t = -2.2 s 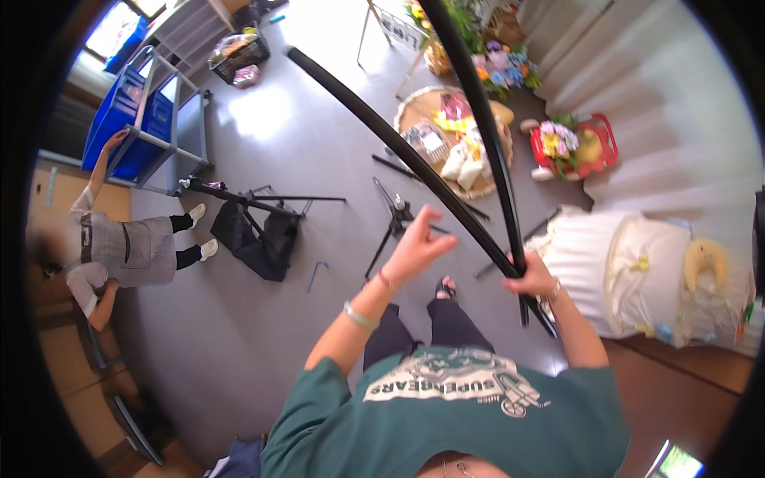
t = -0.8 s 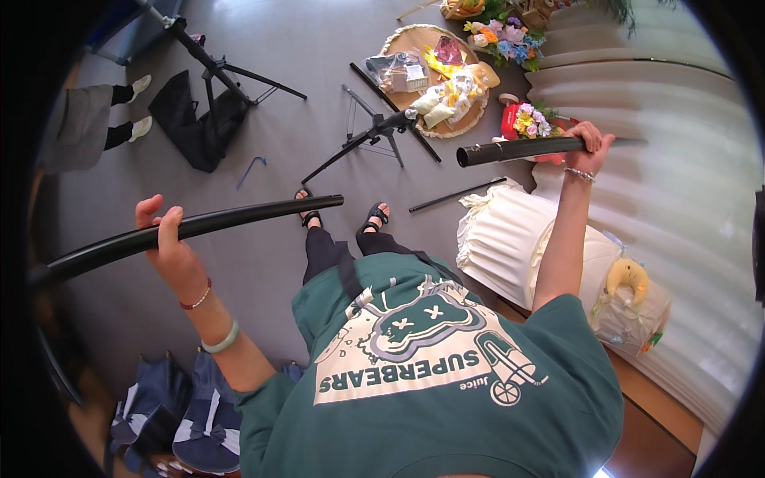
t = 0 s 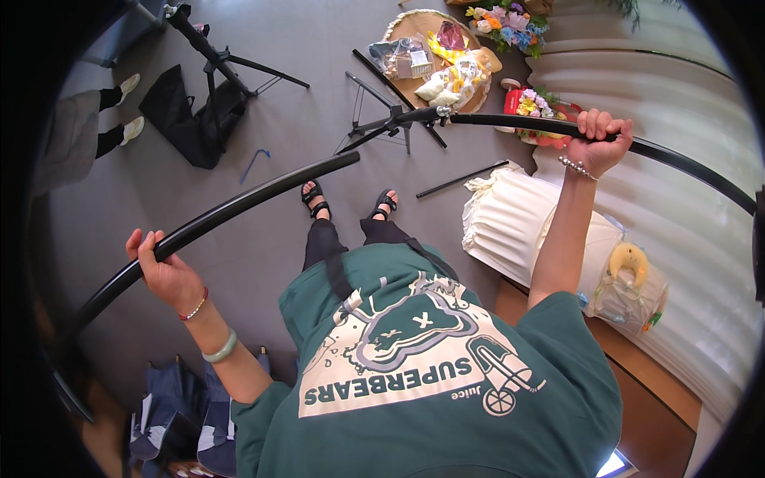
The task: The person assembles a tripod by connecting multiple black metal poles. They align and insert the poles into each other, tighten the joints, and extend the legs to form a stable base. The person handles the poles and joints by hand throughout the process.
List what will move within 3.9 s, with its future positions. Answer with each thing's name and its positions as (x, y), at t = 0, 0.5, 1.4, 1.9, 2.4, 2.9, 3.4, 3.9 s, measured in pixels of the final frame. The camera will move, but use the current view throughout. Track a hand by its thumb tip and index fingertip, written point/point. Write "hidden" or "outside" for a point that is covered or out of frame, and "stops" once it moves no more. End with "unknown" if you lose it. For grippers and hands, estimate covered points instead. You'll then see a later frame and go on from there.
black metal pole with sleeve joint: (179, 238) (177, 228) (192, 237) (247, 189) (290, 169) (215, 197) (221, 98) (287, 105)
black metal pole with hole: (622, 141) (613, 165) (614, 127) (610, 181) (586, 188) (574, 158) (516, 93) (486, 94)
left hand: (144, 239)/(143, 231) (148, 221)/(152, 214) (141, 244)/(133, 235) (204, 172)/(193, 159) (263, 129)/(259, 133) (299, 148)/(294, 145) (300, 170)/(291, 164) (283, 196)/(277, 187)
right hand: (631, 122)/(610, 136) (615, 145)/(599, 156) (607, 106)/(596, 120) (601, 164)/(595, 177) (576, 173)/(571, 182) (554, 146)/(554, 158) (504, 125)/(506, 135) (501, 125)/(513, 130)

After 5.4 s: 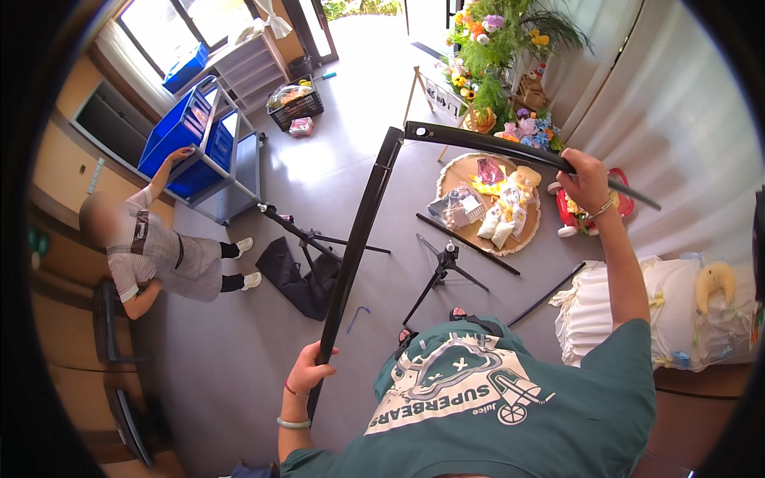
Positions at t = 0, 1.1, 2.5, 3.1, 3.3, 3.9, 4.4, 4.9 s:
black metal pole with sleeve joint: (348, 275) (390, 334) (348, 325) (380, 263) (350, 259) (277, 223) (292, 202) (316, 181)
black metal pole with hole: (544, 158) (557, 181) (487, 254) (461, 222) (452, 211) (513, 264) (529, 270) (524, 281)
left hand: (336, 370)/(335, 354) (355, 381)/(365, 366) (387, 332)/(394, 321) (419, 274)/(426, 273) (396, 253)/(393, 245) (313, 220)/(304, 211) (326, 199)/(318, 190) (345, 177)/(337, 170)
right hand: (563, 174)/(569, 164) (580, 172)/(570, 160) (516, 278)/(516, 267) (477, 277)/(477, 282) (462, 256)/(458, 264) (522, 275)/(534, 268) (538, 283)/(553, 270) (538, 300)/(548, 293)

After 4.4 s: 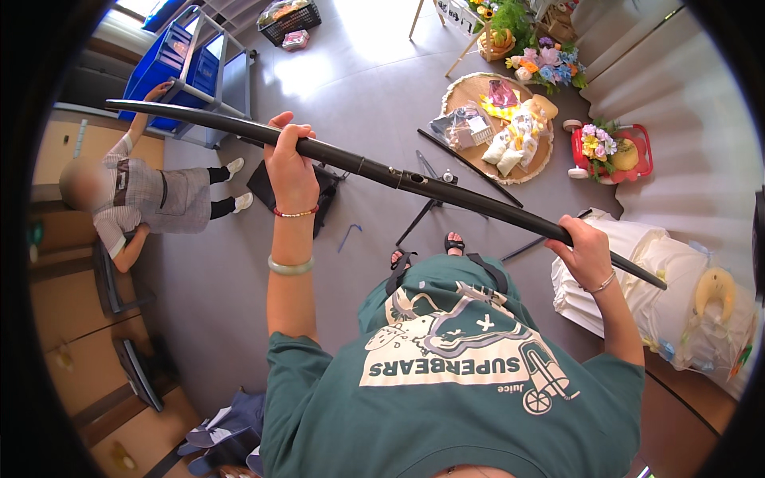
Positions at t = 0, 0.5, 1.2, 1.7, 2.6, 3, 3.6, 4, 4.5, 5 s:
black metal pole with sleeve joint: (257, 133) (284, 106) (289, 72) (295, 71) (329, 80) (316, 79) (302, 80) (301, 90) (289, 116) (310, 93)
black metal pole with hole: (538, 225) (530, 235) (531, 222) (523, 253) (518, 311) (508, 309) (505, 311) (508, 312) (506, 321) (507, 322)
left hand: (298, 126)/(289, 114) (320, 99)/(312, 91) (334, 65)/(327, 62) (337, 69)/(326, 58) (368, 93)/(369, 93) (353, 86)/(355, 87) (348, 84)/(339, 57) (348, 91)/(352, 90) (347, 120)/(345, 99) (360, 112)/(362, 112)
right hand: (546, 243)/(564, 231) (542, 260)/(554, 253) (545, 254)/(555, 250) (534, 278)/(537, 265) (487, 288)/(463, 210) (471, 287)/(451, 220) (468, 292)/(449, 224) (481, 291)/(461, 223) (471, 313)/(449, 247) (462, 252)/(431, 285)

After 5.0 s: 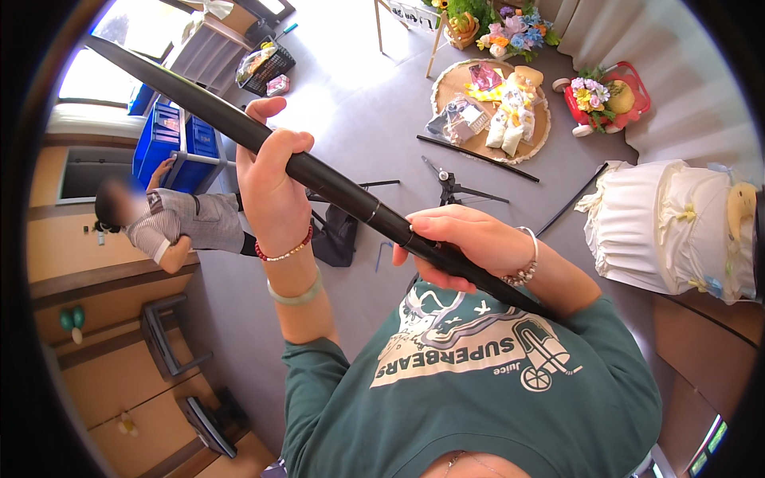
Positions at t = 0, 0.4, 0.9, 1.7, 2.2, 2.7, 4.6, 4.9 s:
black metal pole with sleeve joint: (253, 136) (250, 143) (267, 142) (282, 135) (277, 161) (263, 181) (234, 263) (242, 257)
black metal pole with hole: (490, 284) (492, 287) (494, 286) (518, 282) (529, 282) (529, 261) (482, 298) (485, 281)
left hand: (296, 137)/(297, 136) (292, 141)/(292, 136) (316, 146)/(313, 149) (337, 141)/(330, 132) (321, 154)/(311, 142) (295, 176)/(280, 154) (273, 248)/(251, 233) (283, 247)/(270, 235)
right hand: (420, 225)/(406, 264) (410, 225)/(418, 260) (418, 224)/(422, 258) (432, 230)/(433, 253) (421, 235)/(428, 258) (714, 390)/(695, 311) (426, 310)/(437, 296) (425, 293)/(446, 272)

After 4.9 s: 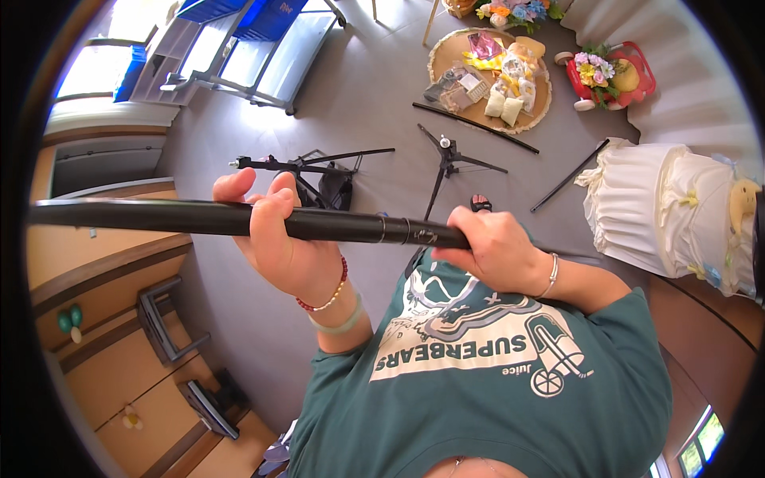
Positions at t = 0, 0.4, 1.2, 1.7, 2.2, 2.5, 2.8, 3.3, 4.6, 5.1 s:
black metal pole with sleeve joint: (227, 219) (220, 243) (175, 60) outside hidden hidden (727, 112) (707, 135) (608, 115) (585, 169)
black metal pole with hole: (502, 246) (496, 267) (464, 207) (430, 347) (458, 269) (527, 302) (561, 317) (563, 321) (452, 276) (449, 292)
left hand: (275, 205)/(261, 191) (257, 224)/(253, 218) (219, 36)/(219, 25) outside (496, 271)/(511, 249) (530, 332)/(542, 302) (563, 342)/(577, 313) (567, 343)/(580, 317) (466, 270)/(455, 254) (463, 279)/(462, 271)
right hand: (437, 259)/(459, 236) (434, 285)/(445, 260) (425, 197)/(428, 173) unknown

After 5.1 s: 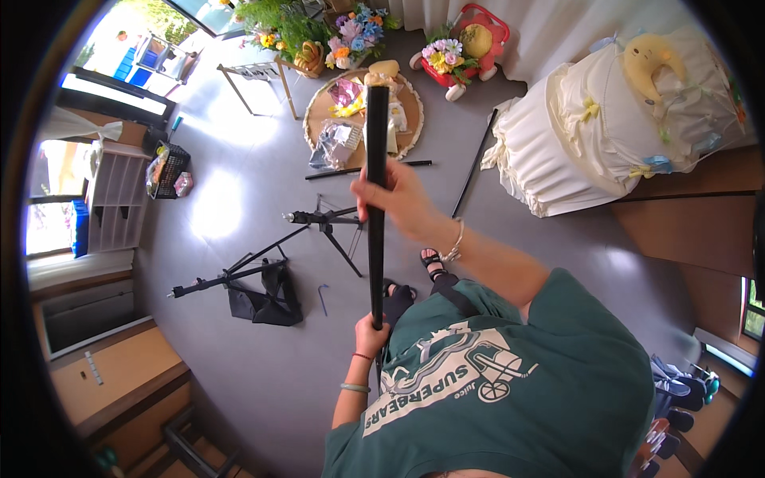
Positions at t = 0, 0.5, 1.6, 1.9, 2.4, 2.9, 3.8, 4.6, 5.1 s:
black metal pole with sleeve joint: (377, 197) (343, 257) (395, 281) (387, 273) (365, 308) (326, 274) (342, 315) (381, 287) (416, 256)
black metal pole with hole: (378, 341) (358, 333) (368, 282) (358, 294) (337, 318) (335, 342) (330, 401) (338, 380) (348, 362)
plain black metal pole: (359, 170) (359, 170) (375, 167) (375, 167) (391, 140) (387, 180) (438, 190) (467, 51) (554, 26)
left hand: (384, 324)/(382, 318) (373, 332)/(357, 330) (388, 280)/(389, 278) (377, 273)/(377, 267) (357, 306)/(352, 298) (325, 291)/(320, 287) (338, 329)/(334, 329) (371, 304)/(365, 298) (406, 269)/(402, 262)
right hand: (354, 184)/(364, 185) (319, 239)/(335, 248) (431, 173)/(432, 168) (437, 170)/(435, 168) (407, 131)/(407, 126) (369, 203)/(364, 187) (292, 311)/(280, 297) (373, 236)/(402, 225) (439, 182)/(466, 171)

